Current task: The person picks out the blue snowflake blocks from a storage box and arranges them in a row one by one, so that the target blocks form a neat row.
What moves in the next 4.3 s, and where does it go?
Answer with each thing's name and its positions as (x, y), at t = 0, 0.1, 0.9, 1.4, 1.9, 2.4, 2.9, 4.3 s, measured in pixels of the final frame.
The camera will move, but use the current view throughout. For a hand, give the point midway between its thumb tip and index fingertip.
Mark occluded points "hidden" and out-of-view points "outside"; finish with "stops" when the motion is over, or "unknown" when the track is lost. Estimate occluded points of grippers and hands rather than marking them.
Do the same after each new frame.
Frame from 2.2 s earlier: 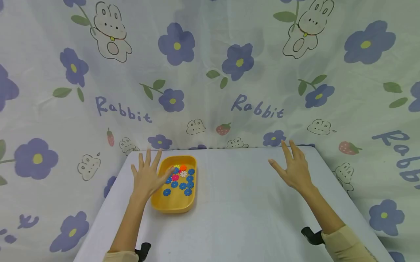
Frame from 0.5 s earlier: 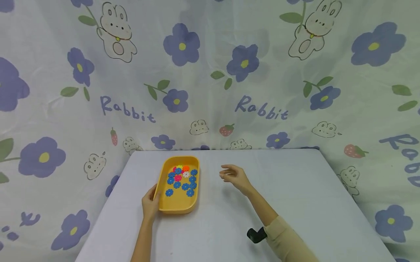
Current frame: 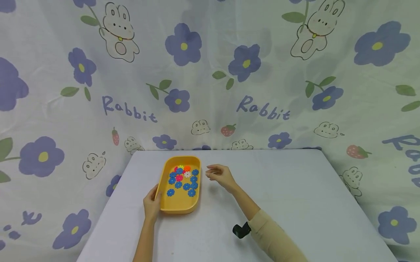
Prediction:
yellow plastic storage box: (180, 185) (180, 185) (179, 185) (182, 185) (187, 187) stops
blue snowflake block: (171, 192) (171, 192) (171, 192) (171, 192) (176, 195) (178, 193) (179, 193) (184, 177)
left hand: (153, 190) (153, 190) (156, 181) (159, 183) (164, 184) stops
right hand: (203, 173) (200, 173) (184, 177) (176, 187) (172, 201) (166, 208) (174, 195) (182, 178)

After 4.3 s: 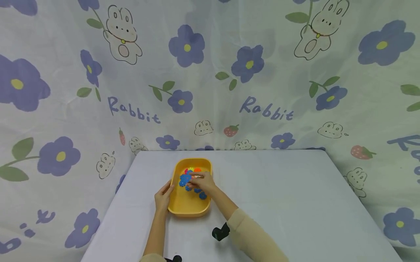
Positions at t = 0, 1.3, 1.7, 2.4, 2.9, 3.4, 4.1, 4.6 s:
blue snowflake block: (187, 178) (228, 176) stops
blue snowflake block: (182, 183) (182, 183) (182, 183) (182, 183) (182, 183) (180, 183) (177, 188) (187, 175)
right hand: (185, 179) (228, 177) (226, 174) (192, 174) (181, 183) (177, 187) (172, 191) (184, 176)

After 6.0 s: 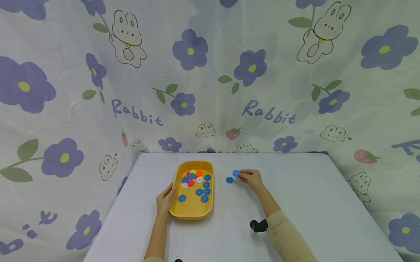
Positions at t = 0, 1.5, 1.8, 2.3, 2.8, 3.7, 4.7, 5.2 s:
blue snowflake block: (199, 192) (199, 192) (199, 192) (199, 192) (199, 192) (194, 198) (175, 209) (180, 197)
right hand: (236, 175) (239, 180) (234, 177) (200, 171) (186, 188) (186, 191) (170, 215) (177, 199)

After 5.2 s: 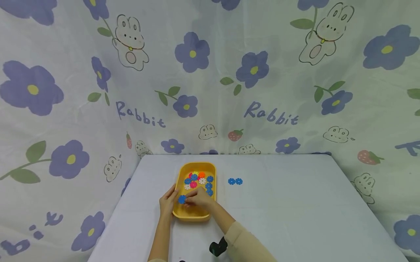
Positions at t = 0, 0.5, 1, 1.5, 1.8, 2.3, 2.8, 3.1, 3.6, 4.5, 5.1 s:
blue snowflake block: (182, 199) (199, 184) (215, 181) (246, 177) (248, 178) stops
right hand: (179, 201) (197, 185) (215, 182) (247, 178) (248, 180) (247, 181) (234, 173) (211, 174) (185, 199) (174, 210) (175, 208)

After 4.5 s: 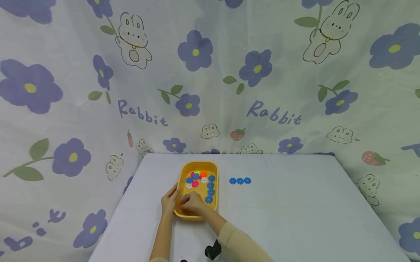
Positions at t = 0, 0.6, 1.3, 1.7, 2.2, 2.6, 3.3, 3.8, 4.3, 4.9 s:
blue snowflake block: (186, 196) (181, 202) (178, 206) (182, 207) (207, 184) (241, 176) (258, 181) (256, 181) stops
right hand: (175, 208) (176, 206) (173, 208) (178, 206) (206, 183) (241, 175) (259, 181) stops

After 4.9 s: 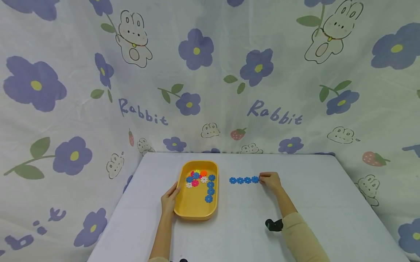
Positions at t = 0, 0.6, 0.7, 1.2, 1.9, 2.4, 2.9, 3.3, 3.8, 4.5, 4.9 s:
blue snowflake block: (196, 175) (196, 175) (196, 175) (196, 175) (193, 176) (186, 179) (184, 178) (184, 177) (205, 165) (255, 167) (266, 177)
right hand: (258, 179) (229, 168) (220, 168) (196, 172) (190, 177) (178, 183) (179, 183) (181, 178) (203, 165) (256, 166) (268, 177)

